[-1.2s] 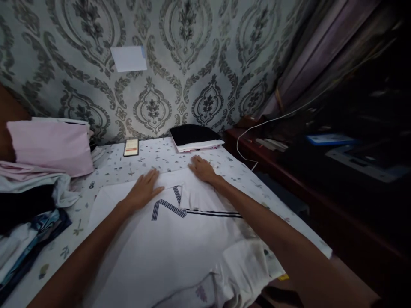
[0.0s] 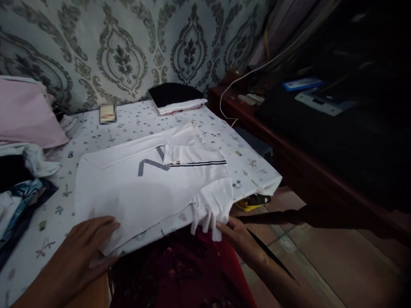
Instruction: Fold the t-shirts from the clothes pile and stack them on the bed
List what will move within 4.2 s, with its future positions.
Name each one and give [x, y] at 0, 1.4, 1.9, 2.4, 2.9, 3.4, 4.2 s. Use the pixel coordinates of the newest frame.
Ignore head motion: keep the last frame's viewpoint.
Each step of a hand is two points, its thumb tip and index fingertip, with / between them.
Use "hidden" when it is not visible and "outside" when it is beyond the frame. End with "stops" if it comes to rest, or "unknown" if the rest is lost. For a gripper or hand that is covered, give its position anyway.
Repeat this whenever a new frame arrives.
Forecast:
white t-shirt with dark striped print: [154, 187] [144, 170] [146, 171] [152, 164] stops
right hand: [214, 219]/[208, 220] [220, 156]/[220, 157] [224, 161]/[221, 154] [233, 151]/[227, 150] [227, 154]/[230, 163] [222, 156]/[230, 164] [225, 158]/[225, 160]

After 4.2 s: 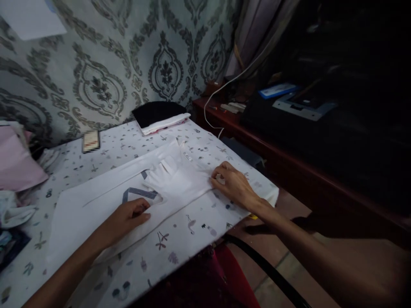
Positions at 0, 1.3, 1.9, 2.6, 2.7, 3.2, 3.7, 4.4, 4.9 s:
white t-shirt with dark striped print: [132, 197] [135, 199] [135, 199] [136, 203] [134, 202] [137, 199] [136, 196] [140, 194] [139, 193]
left hand: [151, 213]/[150, 216] [58, 279]/[67, 259] [63, 260]/[75, 249] [86, 247]/[81, 255] [86, 244]/[81, 252] [148, 179]/[145, 183] [146, 175]/[148, 171] [167, 176]/[168, 165] [189, 167]/[190, 169]
right hand: [211, 178]/[211, 179] [162, 187]/[156, 174] [163, 180]/[158, 169] [177, 160]/[170, 157] [177, 159]/[171, 157] [176, 160]/[176, 162] [174, 160]/[169, 155] [216, 165]/[210, 170] [210, 183]/[213, 182]

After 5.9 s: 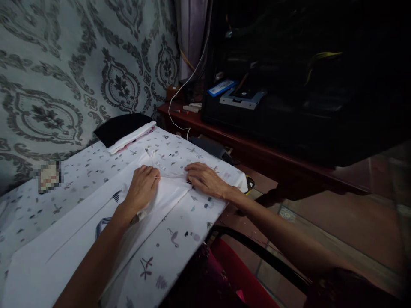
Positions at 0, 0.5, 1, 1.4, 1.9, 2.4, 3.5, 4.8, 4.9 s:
white t-shirt with dark striped print: [112, 224] [113, 222] [113, 224] [120, 221] [125, 218] [128, 222] [107, 228] [96, 243] [96, 242]
left hand: [158, 177]/[159, 181] [158, 177]/[160, 180] [145, 170]/[147, 166] [148, 164]/[145, 156] [153, 164]/[152, 157] [152, 167]/[149, 159] [75, 275]/[75, 245] outside outside
right hand: [189, 177]/[187, 182] [187, 184]/[191, 186] [188, 183]/[184, 178] [157, 153]/[149, 152] [153, 152]/[147, 150] [136, 160]/[135, 153] [111, 218]/[108, 201] [46, 301]/outside [48, 300]/outside

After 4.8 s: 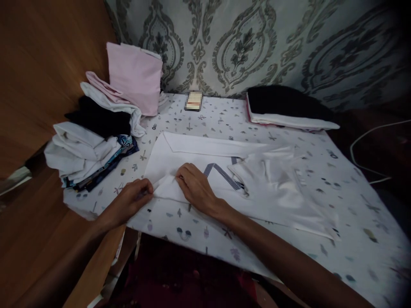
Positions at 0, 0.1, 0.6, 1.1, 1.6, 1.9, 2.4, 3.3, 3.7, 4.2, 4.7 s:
white t-shirt with dark striped print: [225, 180] [225, 180] [227, 178] [227, 177] [225, 178] [222, 176] [220, 175] [248, 181] stops
left hand: [153, 194]/[150, 196] [154, 195]/[153, 192] [150, 190]/[153, 184] [156, 166]/[157, 161] [156, 138]/[159, 132] [167, 130]/[165, 129] [169, 131]/[164, 129] [229, 139]/[225, 134] [233, 134]/[228, 134] [235, 135]/[230, 137] [232, 139]/[231, 141]
right hand: [179, 176]/[177, 182] [179, 176]/[177, 182] [178, 176]/[175, 180] [161, 198]/[165, 196] [173, 163]/[175, 152] [149, 192]/[156, 180] [154, 191]/[151, 188] [234, 207]/[239, 203] [234, 209]/[237, 205] stops

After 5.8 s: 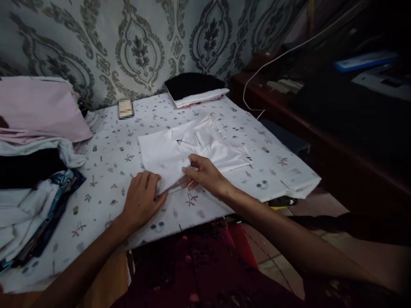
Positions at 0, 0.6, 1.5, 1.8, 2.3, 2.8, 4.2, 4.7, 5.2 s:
left hand: [164, 190]/[162, 181] [157, 197]/[164, 185] [160, 130]/[162, 126] [159, 130]/[162, 127] [161, 123]/[160, 128] [149, 130]/[148, 136] [156, 146]/[148, 135] [159, 192]/[156, 188] [153, 194]/[152, 198]
right hand: [179, 170]/[187, 169] [183, 179]/[189, 176] [166, 132]/[170, 133] [164, 127]/[163, 129] [162, 126]/[166, 122] [165, 130]/[167, 132] [163, 142]/[161, 132] [154, 168]/[148, 160] [154, 172]/[148, 165]

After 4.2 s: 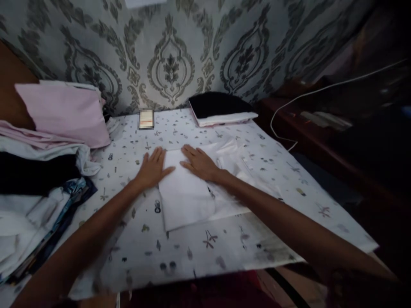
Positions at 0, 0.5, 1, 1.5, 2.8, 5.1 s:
white t-shirt with dark striped print: [209, 184] [208, 186] [212, 188] [210, 193] [214, 188] [244, 177]
left hand: [173, 167]/[166, 152] [174, 228]/[170, 220] [168, 230]/[165, 233] [169, 216]/[177, 214] [194, 212]/[195, 200] [250, 164]/[240, 148]
right hand: [181, 163]/[180, 151] [170, 194]/[165, 182] [169, 198]/[163, 188] [182, 260]/[172, 239] [219, 238]/[215, 231] unknown

